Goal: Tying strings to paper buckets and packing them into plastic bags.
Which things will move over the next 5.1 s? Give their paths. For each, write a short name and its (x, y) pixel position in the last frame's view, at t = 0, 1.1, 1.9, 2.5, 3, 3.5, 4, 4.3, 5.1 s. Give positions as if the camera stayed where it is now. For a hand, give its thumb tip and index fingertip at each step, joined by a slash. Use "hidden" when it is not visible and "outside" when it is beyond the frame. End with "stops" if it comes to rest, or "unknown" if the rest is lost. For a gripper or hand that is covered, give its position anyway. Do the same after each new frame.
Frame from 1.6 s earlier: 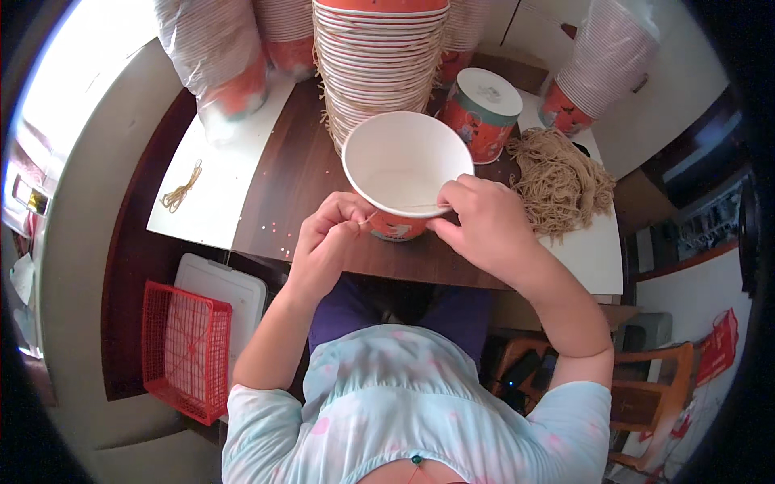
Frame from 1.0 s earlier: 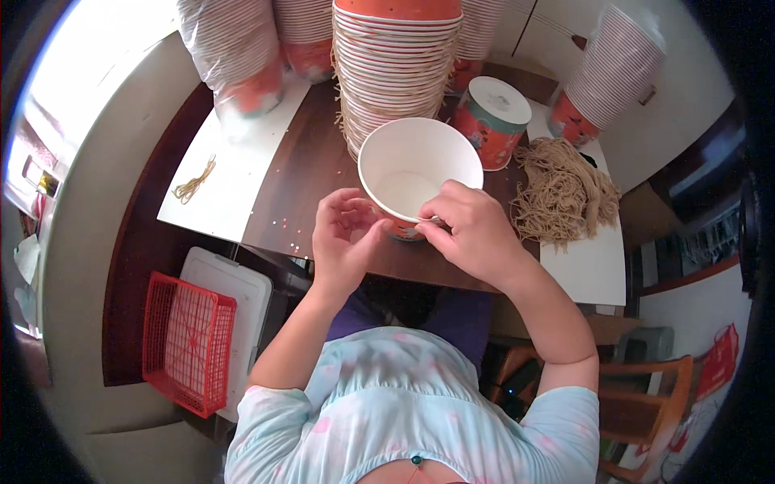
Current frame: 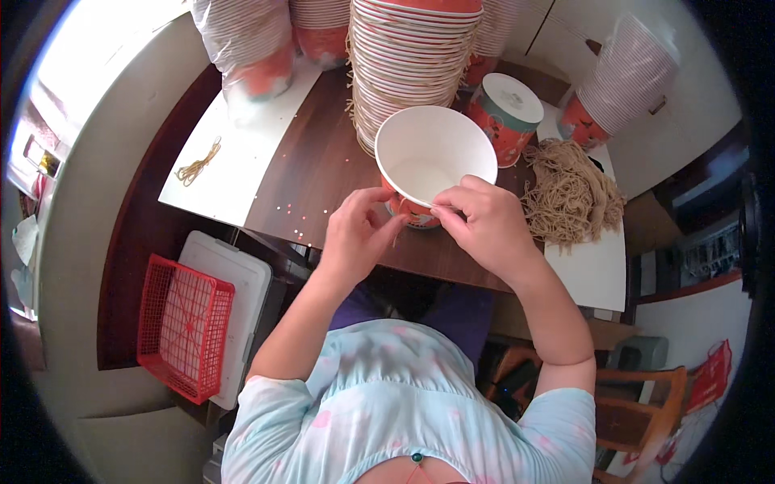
orange Halloween paper bucket: (434, 165) (441, 161) (438, 165) (438, 167) (436, 167) (421, 161) (408, 161) stops
piece of tan twine: (401, 214) (417, 204) (404, 215) (416, 226) (413, 226) (392, 212) (373, 216) stops
left hand: (398, 222)/(388, 194) (398, 229)/(412, 213) (398, 235)/(406, 221) (403, 238)/(411, 224) (403, 231)/(404, 214) (387, 220)/(377, 208) (383, 229)/(365, 212) (380, 231)/(362, 211) (373, 234)/(361, 213)
right hand: (439, 211)/(443, 209) (425, 224)/(433, 226) (403, 222)/(421, 223) (415, 243)/(416, 224) (429, 234)/(433, 231) (407, 226)/(409, 214) (394, 227)/(388, 222) (391, 229)/(388, 221) (387, 229)/(386, 221)

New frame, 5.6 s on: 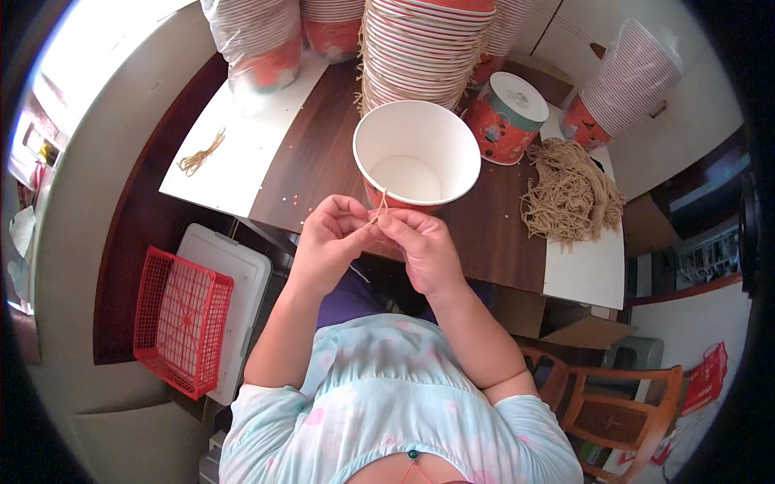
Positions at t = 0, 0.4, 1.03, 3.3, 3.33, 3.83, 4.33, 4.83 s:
orange Halloween paper bucket: (415, 157) (418, 156) (424, 158) (422, 164) (426, 163) (480, 170) (473, 171) (472, 170)
piece of tan twine: (381, 209) (393, 209) (386, 212) (390, 252) (396, 249) (476, 196) (463, 190) (448, 183)
left hand: (373, 225)/(362, 213) (374, 231)/(382, 220) (361, 221)/(362, 216) (326, 296)/(331, 295) (324, 290)/(330, 288) (464, 173)/(456, 186) (452, 177)/(444, 196) (437, 154)/(446, 189)
right hand: (389, 215)/(372, 213) (401, 214)/(384, 214) (416, 214)/(408, 216) (449, 221)/(449, 219) (460, 221)/(460, 219) (466, 214)/(451, 156) (463, 191)/(456, 130) (458, 191)/(454, 176)

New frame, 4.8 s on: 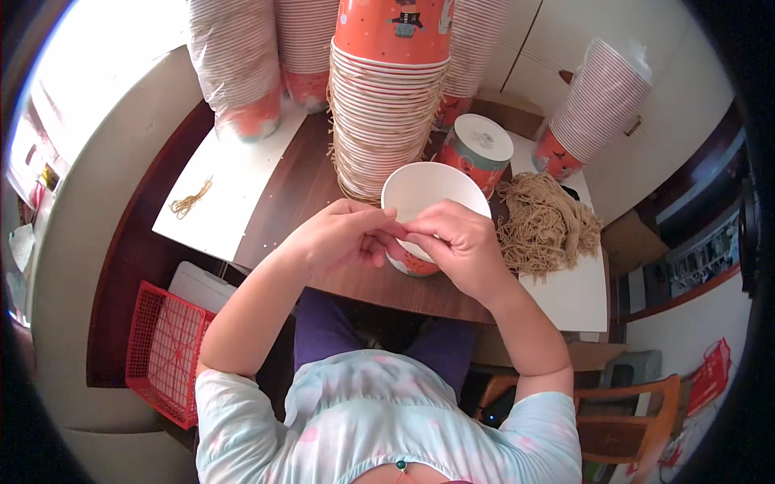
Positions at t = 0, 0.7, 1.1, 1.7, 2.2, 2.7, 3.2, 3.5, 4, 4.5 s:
orange Halloween paper bucket: (434, 215) (435, 214) (435, 217) (433, 221) (433, 221) (433, 221) (433, 221) (433, 221) (433, 234) (423, 250)
piece of tan twine: (404, 231) (420, 247) (475, 242) (469, 254) (460, 258) (464, 256) (469, 254) (479, 253) (462, 287) (457, 300)
left hand: (393, 205)/(404, 237) (413, 245)/(415, 256) (412, 277)/(414, 279) (417, 303)/(419, 309) (407, 324)/(410, 315) (405, 319)/(408, 311) (405, 325)/(405, 325) (387, 229)/(385, 206) (375, 203)/(387, 192) (385, 202)/(396, 192)
right hand: (414, 238)/(409, 225) (410, 273)/(401, 211) (432, 279)/(435, 271) (428, 309)/(427, 299) (424, 321)/(428, 316) (422, 317)/(426, 311) (427, 324)/(428, 320) (459, 215)/(461, 210) (474, 217)/(477, 217) (471, 223)/(474, 225)

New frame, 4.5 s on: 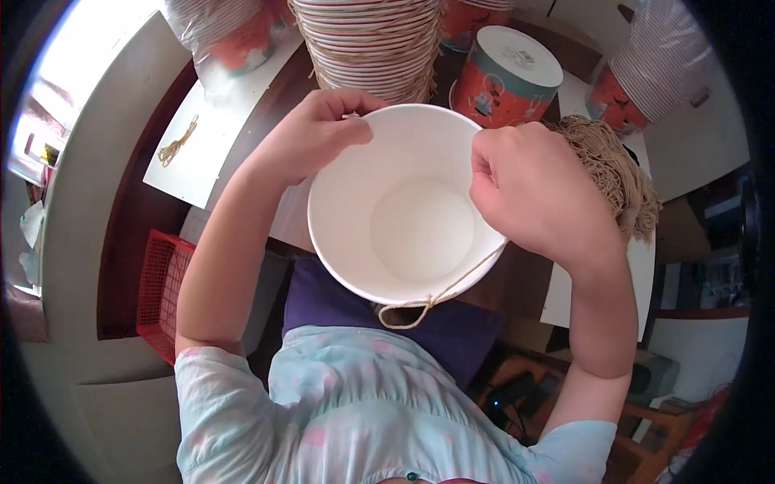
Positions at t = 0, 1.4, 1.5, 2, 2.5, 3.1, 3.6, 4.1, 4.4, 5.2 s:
orange Halloween paper bucket: (409, 204) (427, 217) (429, 216) (441, 228) (441, 228) (443, 231) (449, 235) (472, 202) (467, 200) (428, 212)
piece of tan twine: (457, 284) (494, 291) (493, 291) (511, 307) (508, 311) (506, 319) (509, 327) (537, 206) (370, 202) (391, 203)
left hand: (367, 132)/(387, 119) (407, 131)/(361, 133) (407, 130)/(378, 128) (363, 176)/(378, 160) (361, 171)/(379, 151) (362, 177)/(378, 154) (366, 175)/(383, 153) (385, 190)/(386, 185) (333, 191)/(339, 197) (365, 214)/(382, 224)
right hand: (493, 171)/(498, 174) (480, 176)/(487, 175) (484, 175)/(490, 173) (400, 171)/(407, 177) (400, 171)/(406, 182) (403, 173)/(408, 185) (398, 175)/(403, 186) (405, 197)/(413, 197) (425, 282)/(440, 226) (410, 234)/(424, 210)

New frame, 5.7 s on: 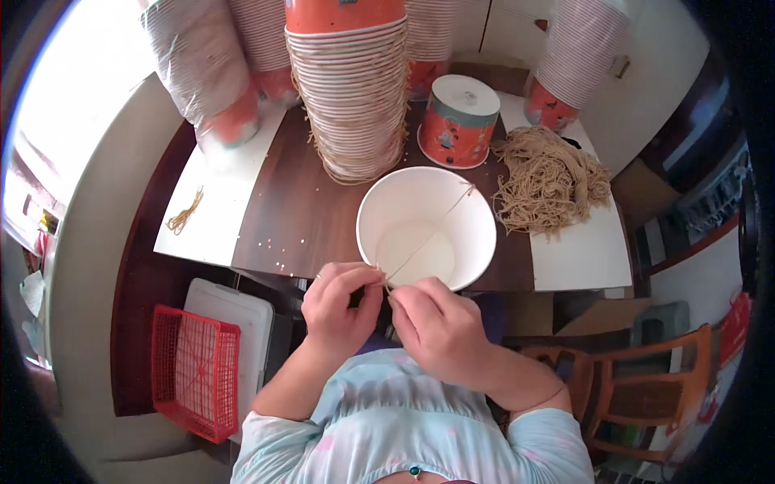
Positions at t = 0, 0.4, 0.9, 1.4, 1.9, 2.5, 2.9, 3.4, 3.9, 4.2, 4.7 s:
orange Halloween paper bucket: (426, 230) (398, 201) (383, 202) (383, 200) (387, 200) (394, 202) (400, 205) (376, 198) (374, 201) (377, 204) (368, 204)
piece of tan twine: (421, 244) (395, 256) (382, 259) (368, 229) (374, 224) (381, 225) (383, 233) (373, 250) (362, 247) (373, 233) (360, 230)
left hand: (371, 274)/(371, 272) (390, 269)/(388, 266) (376, 273)/(371, 267) (372, 272)/(367, 265) (378, 270)/(371, 264) (380, 263)/(375, 257) (384, 266)/(377, 260) (386, 273)/(380, 268) (372, 277)/(366, 276) (374, 278)/(370, 275) (373, 273)/(364, 272)
right hand: (403, 305)/(400, 296) (421, 271)/(419, 259) (416, 275)/(418, 269) (398, 270)/(398, 256) (404, 261)/(404, 243) (417, 274)/(422, 251) (414, 273)/(411, 255) (396, 273)/(394, 262) (397, 264)/(384, 263) stops

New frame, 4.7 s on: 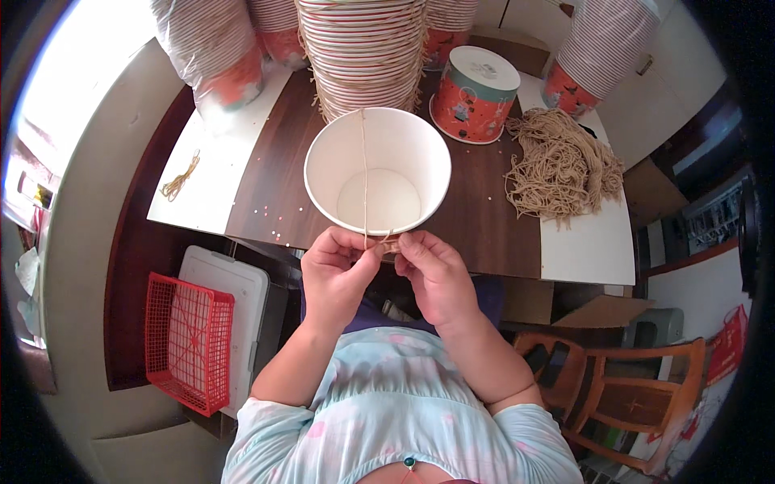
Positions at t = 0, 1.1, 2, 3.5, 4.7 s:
orange Halloween paper bucket: (377, 173) (386, 166) (387, 168) (399, 183) hidden
piece of tan twine: (366, 201) (385, 204) (376, 179) (374, 223) hidden
left hand: (377, 248)/(368, 246) (387, 249)/(379, 227) (378, 230)/(388, 218) (365, 192)/(359, 194) outside
right hand: (407, 235)/(391, 239) (426, 235)/(425, 240) (433, 236)/(449, 210) (455, 190)/(476, 152) unknown

